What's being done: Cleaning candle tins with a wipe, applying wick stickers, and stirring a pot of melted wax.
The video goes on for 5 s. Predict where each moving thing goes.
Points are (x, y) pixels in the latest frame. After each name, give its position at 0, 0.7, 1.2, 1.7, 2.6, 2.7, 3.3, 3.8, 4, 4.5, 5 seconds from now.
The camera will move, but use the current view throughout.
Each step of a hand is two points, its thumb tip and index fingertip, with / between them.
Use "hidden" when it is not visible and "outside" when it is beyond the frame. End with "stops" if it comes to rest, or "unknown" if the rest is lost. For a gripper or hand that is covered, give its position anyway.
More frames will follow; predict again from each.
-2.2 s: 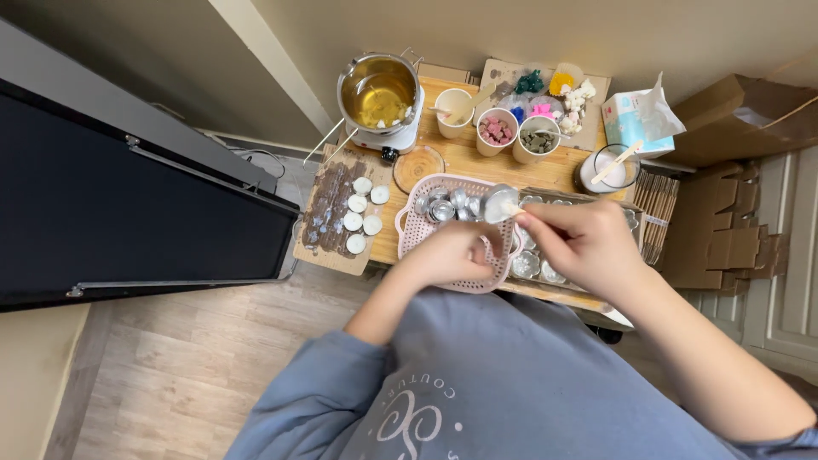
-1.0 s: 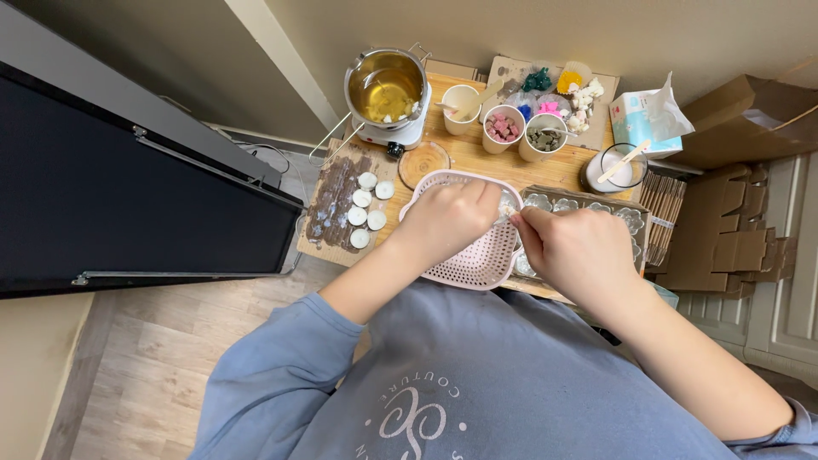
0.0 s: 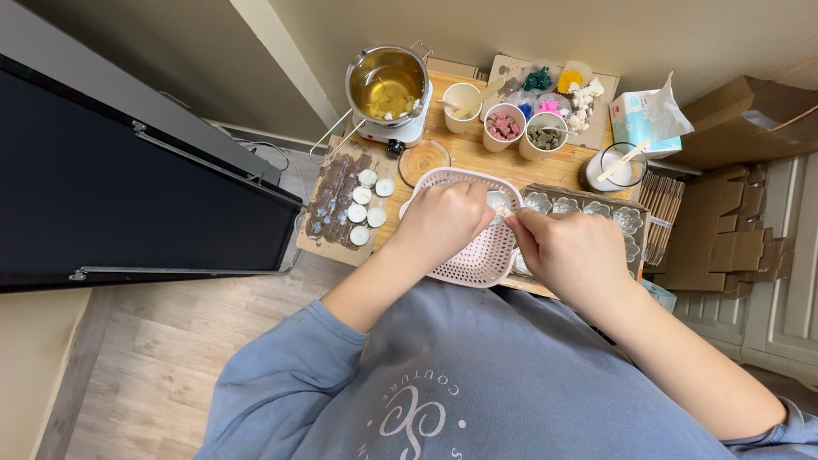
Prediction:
small silver tealight tin: (497, 204) (496, 216) (496, 213) (492, 221) (497, 211) (497, 214) (491, 223) (487, 226) (486, 228) (497, 216) (489, 212)
left hand: (487, 206)/(469, 205) (517, 230)/(513, 207) (518, 221)/(514, 191) (521, 233)/(509, 213) (514, 215)/(506, 193) (520, 220)/(509, 198) (516, 236)/(509, 215) (492, 247)/(500, 229) (483, 251)/(497, 235) (491, 214)/(504, 211) (480, 212)/(479, 209)
right hand: (510, 223)/(533, 237) (520, 234)/(522, 228) (525, 231)/(525, 223) (517, 237)/(518, 229) (520, 231)/(518, 226) (521, 231)/(520, 223) (519, 235)/(522, 221) (511, 232)/(514, 216) (510, 234)/(512, 218) (522, 221)/(522, 210) (504, 217)/(510, 212)

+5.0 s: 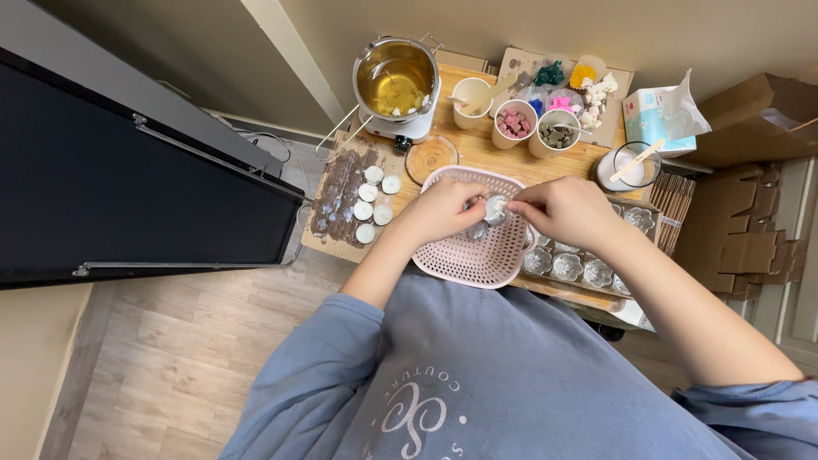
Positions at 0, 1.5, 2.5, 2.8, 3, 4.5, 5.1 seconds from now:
small silver tealight tin: (495, 208) (485, 201) (439, 190) (399, 184) (381, 181) (354, 164) (373, 136)
wooden craft stick: (504, 204) (496, 198) (464, 120) (426, 94) hidden hidden (405, 108)
white wax disc: hidden hidden (452, 117) (416, 99) (409, 95) hidden hidden
left hand: (486, 208)/(485, 205) (464, 207)/(486, 191) (447, 210)/(445, 174) (410, 201)/(404, 166) (390, 196)/(385, 161) (363, 182)/(358, 145) (383, 156)/(376, 114)
right hand: (510, 213)/(516, 209) (507, 206)/(515, 199) (470, 126)/(473, 133) (426, 94)/(439, 92) (416, 92)/(446, 89) (425, 84)/(408, 67) (388, 126)/(395, 117)

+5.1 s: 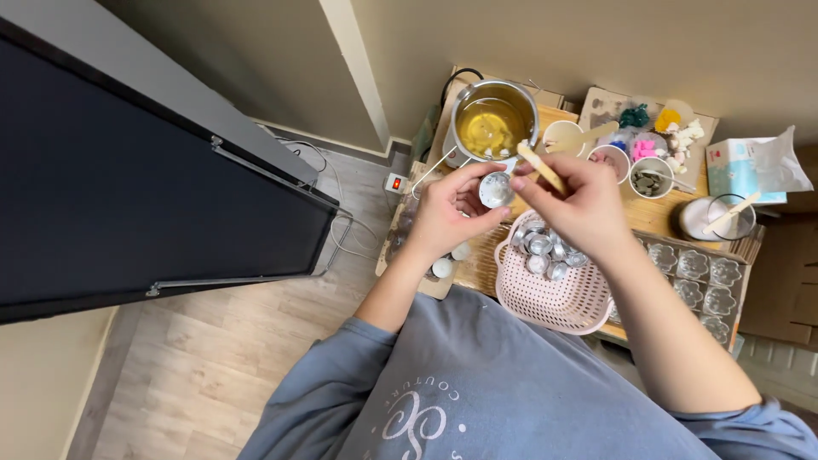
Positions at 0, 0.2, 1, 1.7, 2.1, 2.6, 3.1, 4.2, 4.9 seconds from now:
small silver tealight tin: (496, 190) (506, 197) (508, 203) (508, 198) (508, 200) (507, 207) (507, 205) (490, 181) (494, 135)
wooden craft stick: (539, 166) (541, 169) (519, 188) (512, 204) (513, 206) (513, 204) (508, 222) (588, 124) (565, 137)
left hand: (505, 212)/(502, 168) (518, 216)/(519, 167) (522, 216)/(529, 174) (519, 218)/(527, 174) (520, 223)/(527, 177) (517, 224)/(522, 177) (511, 230)/(522, 182) (506, 204)/(506, 163) (485, 118)/(485, 119)
right hand: (519, 183)/(523, 173) (520, 188)/(525, 178) (519, 205)/(520, 187) (519, 213)/(518, 191) (516, 219)/(520, 199) (522, 215)/(519, 190) (519, 230)/(516, 211) (571, 141)/(571, 143) (561, 143)/(577, 155)

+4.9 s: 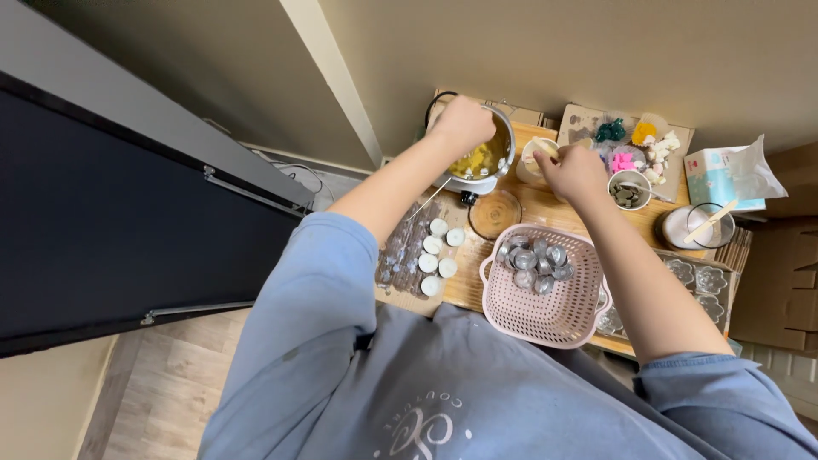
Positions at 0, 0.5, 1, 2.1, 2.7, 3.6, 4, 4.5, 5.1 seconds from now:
small silver tealight tin: (470, 149) (472, 121) (471, 121) (462, 118) (460, 126) (466, 133) (471, 135) (446, 129) (450, 129)
wooden craft stick: (544, 147) (537, 133) (486, 132) (474, 135) (468, 142) (474, 146) (482, 149) (489, 144) (467, 133)
left hand: (465, 132)/(466, 132) (474, 146)/(483, 113) (475, 134)/(482, 113) (470, 133)/(472, 106) (470, 139)/(469, 116) (467, 140)/(473, 122) (476, 144)/(478, 121) (459, 146)/(458, 114) (461, 151)/(465, 116)
right hand: (540, 153)/(558, 164) (550, 148)/(551, 136) (501, 144)/(502, 146) (489, 137)/(483, 147) (482, 146)/(481, 143) (489, 153)/(489, 154) (494, 153)/(488, 163) (505, 156)/(504, 149) (485, 149)/(489, 147)

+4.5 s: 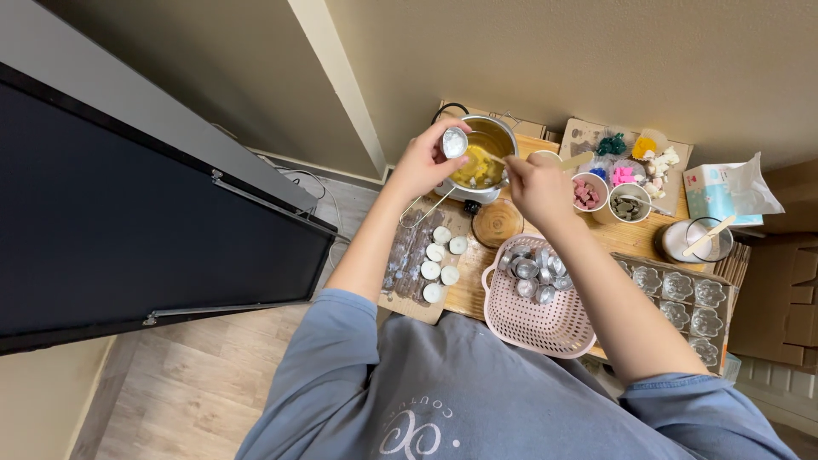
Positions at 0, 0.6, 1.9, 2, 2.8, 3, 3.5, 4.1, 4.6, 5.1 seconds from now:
small silver tealight tin: (454, 143) (457, 144) (450, 137) (448, 139) (528, 268) hidden hidden hidden (519, 319) (519, 319)
wooden craft stick: (495, 158) (474, 148) (497, 143) (486, 159) (582, 191) (591, 214) (593, 230) (584, 234) (581, 228) (519, 156)
left hand: (466, 160)/(465, 129) (468, 165)/(472, 131) (463, 156)/(465, 119) (463, 157)/(464, 120) (536, 275)/(530, 265) (544, 283)/(538, 274) (516, 283)/(519, 283) (518, 305)/(518, 307) (530, 284)/(523, 274) (447, 231)/(415, 195)
right hand: (510, 170)/(509, 163) (492, 164)/(495, 162) (514, 156)/(507, 154) (506, 166)/(503, 161) (593, 210)/(580, 217) (604, 235)/(589, 241) (608, 250)/(593, 256) (602, 255)/(588, 259) (599, 247)/(590, 248) (537, 161)/(539, 160)

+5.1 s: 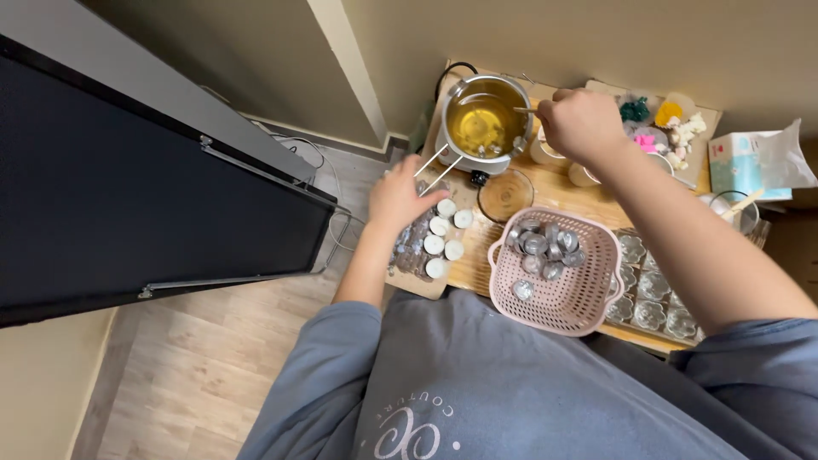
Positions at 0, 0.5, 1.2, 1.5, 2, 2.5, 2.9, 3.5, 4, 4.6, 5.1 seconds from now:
wooden craft stick: (525, 111) (521, 132) (498, 118) (491, 121) (489, 118) (504, 125) (503, 121) (498, 107) (509, 121) (506, 120) (492, 114)
left hand: (448, 191)/(415, 153) (443, 181)/(418, 173) (442, 180)/(417, 181) (444, 181)/(419, 180) stops
right hand: (544, 117)/(546, 116) (542, 134)/(547, 137) (517, 119)/(520, 119) (510, 120)/(508, 119) (512, 125)/(511, 122) (516, 120)/(521, 120) (513, 122)/(512, 120) (509, 114)/(515, 113) (525, 119)/(532, 120) (512, 122)/(518, 118) (508, 131)/(510, 128)

